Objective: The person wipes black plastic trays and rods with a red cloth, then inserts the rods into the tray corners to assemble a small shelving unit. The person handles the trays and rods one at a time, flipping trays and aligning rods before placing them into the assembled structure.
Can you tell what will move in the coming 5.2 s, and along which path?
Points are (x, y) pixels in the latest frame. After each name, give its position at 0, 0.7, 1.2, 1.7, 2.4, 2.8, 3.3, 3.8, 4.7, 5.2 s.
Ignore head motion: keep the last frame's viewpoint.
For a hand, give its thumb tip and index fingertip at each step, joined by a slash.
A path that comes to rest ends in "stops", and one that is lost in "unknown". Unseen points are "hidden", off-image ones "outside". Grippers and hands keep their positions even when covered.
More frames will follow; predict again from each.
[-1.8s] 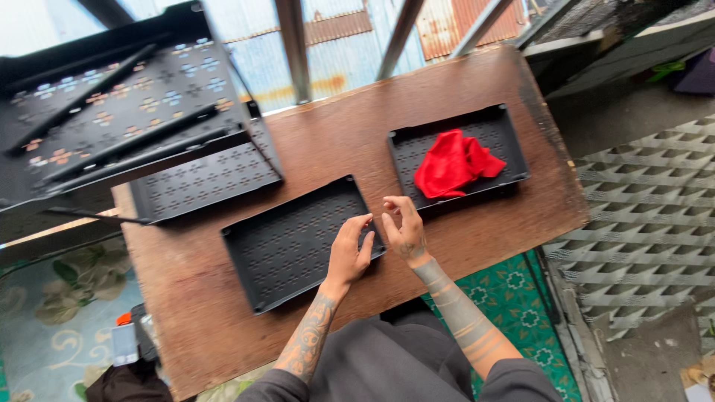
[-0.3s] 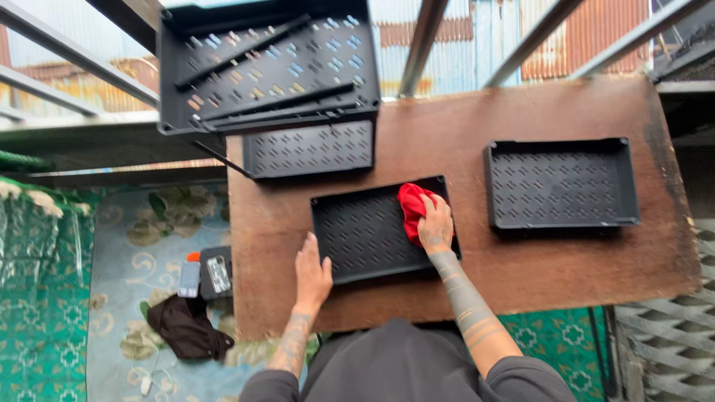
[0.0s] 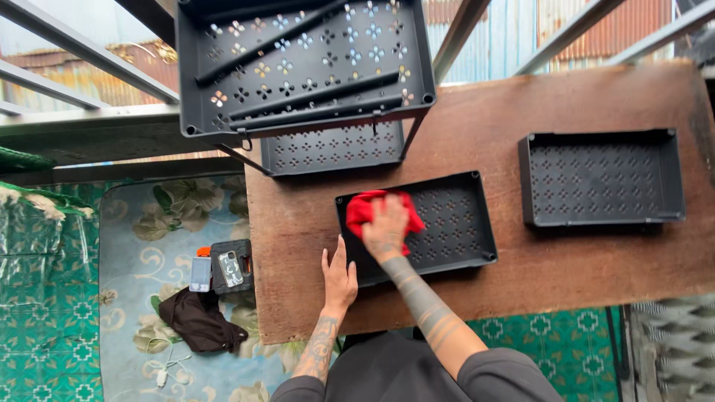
red cloth: (378, 212) (435, 229) (445, 240) (397, 250) (368, 207) (439, 216) (364, 220) (437, 211) (445, 227) (403, 253)
black perforated plastic tray: (417, 229) (411, 243) (396, 236) (408, 228) (412, 229) (406, 224) (413, 221) (408, 225) stops
right hand: (368, 224)/(378, 200) (416, 240)/(425, 210) (445, 253)/(441, 241) (395, 264)/(394, 259) (364, 212)/(355, 198) (441, 210)/(444, 189) (355, 237)/(349, 218) (430, 215)/(441, 194) (445, 234)/(446, 216) (398, 265)/(394, 256)

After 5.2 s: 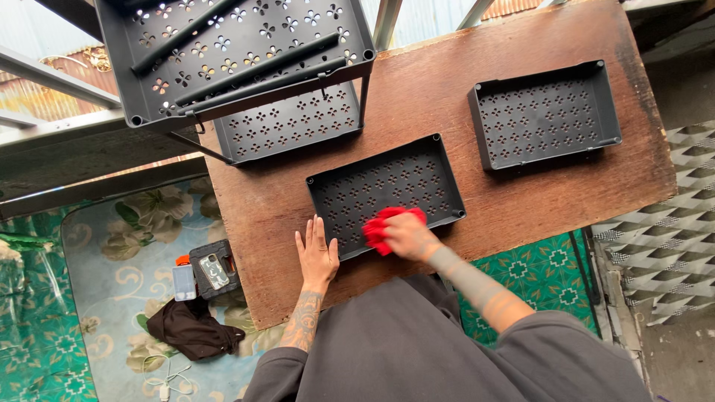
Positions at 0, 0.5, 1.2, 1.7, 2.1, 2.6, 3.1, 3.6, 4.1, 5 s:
red cloth: (389, 227) (358, 239) (369, 242) (424, 223) (414, 188) (381, 188) (343, 217) (392, 235) (344, 247) (397, 182)
black perforated plastic tray: (385, 198) (388, 198) (392, 205) (381, 215) (377, 216) (382, 212) (387, 201) (376, 213) stops
left hand: (335, 240)/(318, 218) (335, 241)/(320, 219) (336, 244)/(323, 221) (365, 252)/(356, 220) (373, 251)/(359, 221) (333, 251)/(314, 239) (335, 255)/(320, 238) (325, 265)/(306, 247) (319, 272)/(301, 248) (323, 272)/(308, 249)
right hand: (387, 239)/(381, 232) (347, 257)/(340, 246) (369, 257)/(362, 245) (419, 238)/(421, 219) (410, 200)/(418, 178) (370, 202)/(371, 176) (340, 238)/(328, 225) (388, 254)/(378, 249) (338, 269)/(329, 257) (382, 185)/(398, 168)

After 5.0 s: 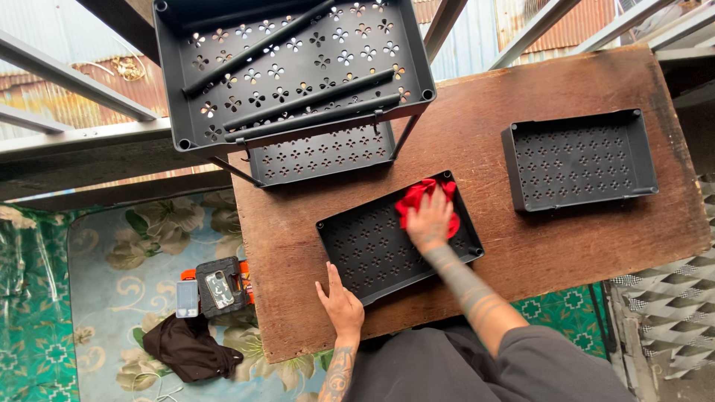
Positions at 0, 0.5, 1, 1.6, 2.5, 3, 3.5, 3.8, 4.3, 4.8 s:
red cloth: (425, 207) (424, 214) (350, 250) (365, 243) (431, 268) (478, 258) (449, 206) (434, 187) (409, 199) (334, 265)
black perforated plastic tray: (400, 238) (401, 245) (402, 245) (402, 245) (401, 246) (407, 259) (400, 254) (394, 254) (401, 249) (417, 244)
left hand: (344, 291)/(332, 266) (345, 293)/(332, 268) (343, 290)/(333, 270) (343, 289)/(332, 271) (341, 287)/(329, 270) (402, 291)/(402, 272) (462, 288)/(458, 276) (453, 286)/(447, 270) (340, 290)/(326, 273) (349, 290)/(321, 280)
right hand: (409, 208)/(426, 192) (416, 227)/(419, 214) (345, 278)/(339, 258) (363, 267)/(359, 245) (440, 286)/(423, 273) (487, 275)/(487, 253) (456, 213)/(456, 184) (440, 199)/(426, 180) (407, 208)/(389, 198) (347, 288)/(323, 279)

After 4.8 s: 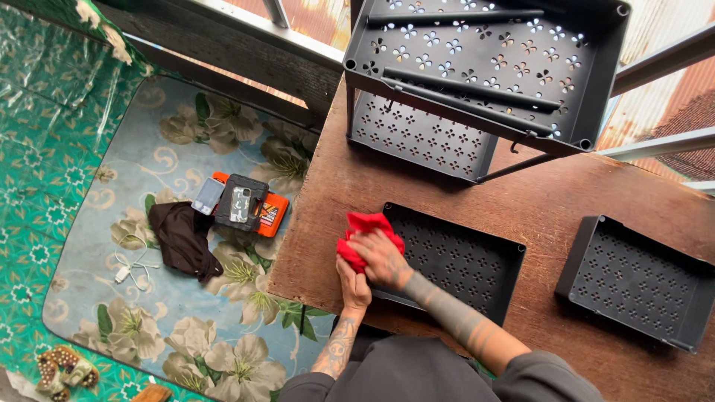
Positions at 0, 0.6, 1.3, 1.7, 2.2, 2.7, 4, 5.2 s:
red cloth: (366, 238) (362, 251) (477, 311) (511, 301) (501, 233) (464, 220) (418, 289) (482, 222)
black perforated plastic tray: (445, 266) (435, 268) (439, 259) (439, 268) (433, 271) (420, 266) (424, 264) (411, 268)
left hand: (361, 267)/(343, 245) (362, 209)/(357, 197) (393, 211)/(388, 193) (465, 310)/(470, 291) (455, 308)/(463, 290) (351, 270)/(345, 248) (360, 221)/(360, 210) (345, 237)/(330, 221)
right hand: (365, 264)/(350, 243) (362, 274)/(349, 252) (486, 339)/(479, 321) (499, 318)/(505, 296) (493, 247)/(493, 225) (450, 233)/(442, 214) (418, 332)/(405, 318) (481, 222)/(494, 208)

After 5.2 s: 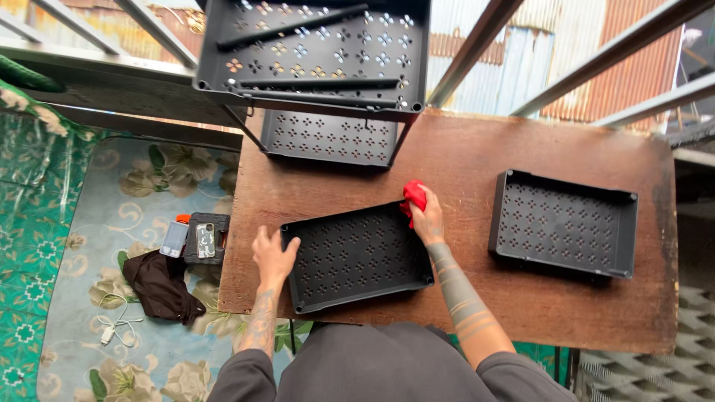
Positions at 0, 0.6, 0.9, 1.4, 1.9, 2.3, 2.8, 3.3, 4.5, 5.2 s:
red cloth: (413, 199) (430, 225) (332, 254) (316, 271) (366, 247) (438, 242) (315, 256) (442, 252) (451, 234) (396, 249)
black perforated plastic tray: (357, 256) (372, 259) (389, 266) (376, 274) (350, 263) (349, 259) (349, 266) (354, 268) (386, 258) (370, 257)
left hand: (292, 240)/(275, 229) (309, 253)/(308, 235) (317, 264)/(314, 249) (324, 275)/(316, 252) (306, 258)/(308, 243) (299, 255)/(300, 238) (304, 265)/(300, 245) (292, 262)/(294, 245) (349, 266)/(347, 238) (344, 260)/(346, 239)
right hand: (412, 200)/(420, 184) (412, 245)/(399, 231) (332, 297)/(318, 268) (307, 305)/(300, 268) (349, 273)/(349, 244) (441, 245)/(452, 231) (328, 284)/(320, 254) (455, 243)/(451, 235) (470, 244)/(469, 222) (426, 263)/(429, 230)

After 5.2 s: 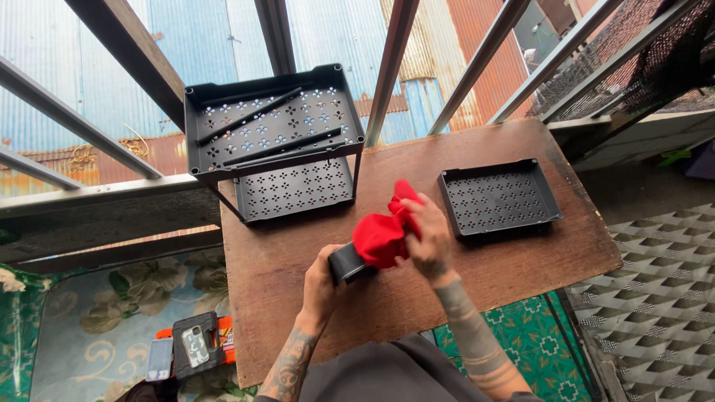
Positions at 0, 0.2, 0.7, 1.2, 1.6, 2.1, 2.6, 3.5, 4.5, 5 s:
red cloth: (387, 230) (364, 258) (420, 237) (390, 248) (351, 268) (403, 232) (422, 209) (421, 225) (390, 238) (382, 238)
left hand: (348, 266)/(343, 245) (352, 273)/(348, 251) (339, 273)/(333, 254) (352, 289)/(337, 256) (337, 277)/(327, 259) (332, 279)/(330, 260) (316, 288)/(319, 264) (316, 283)/(316, 261) (356, 263)/(351, 248) (349, 267)/(347, 250)
right hand: (413, 230)/(403, 203) (347, 282)/(328, 252) (406, 226)/(400, 209) (388, 240)/(384, 221) (355, 268)/(343, 248) (395, 250)/(383, 222) (426, 211)/(420, 190) (418, 210)/(407, 206) (364, 266)/(362, 237) (353, 286)/(345, 253)

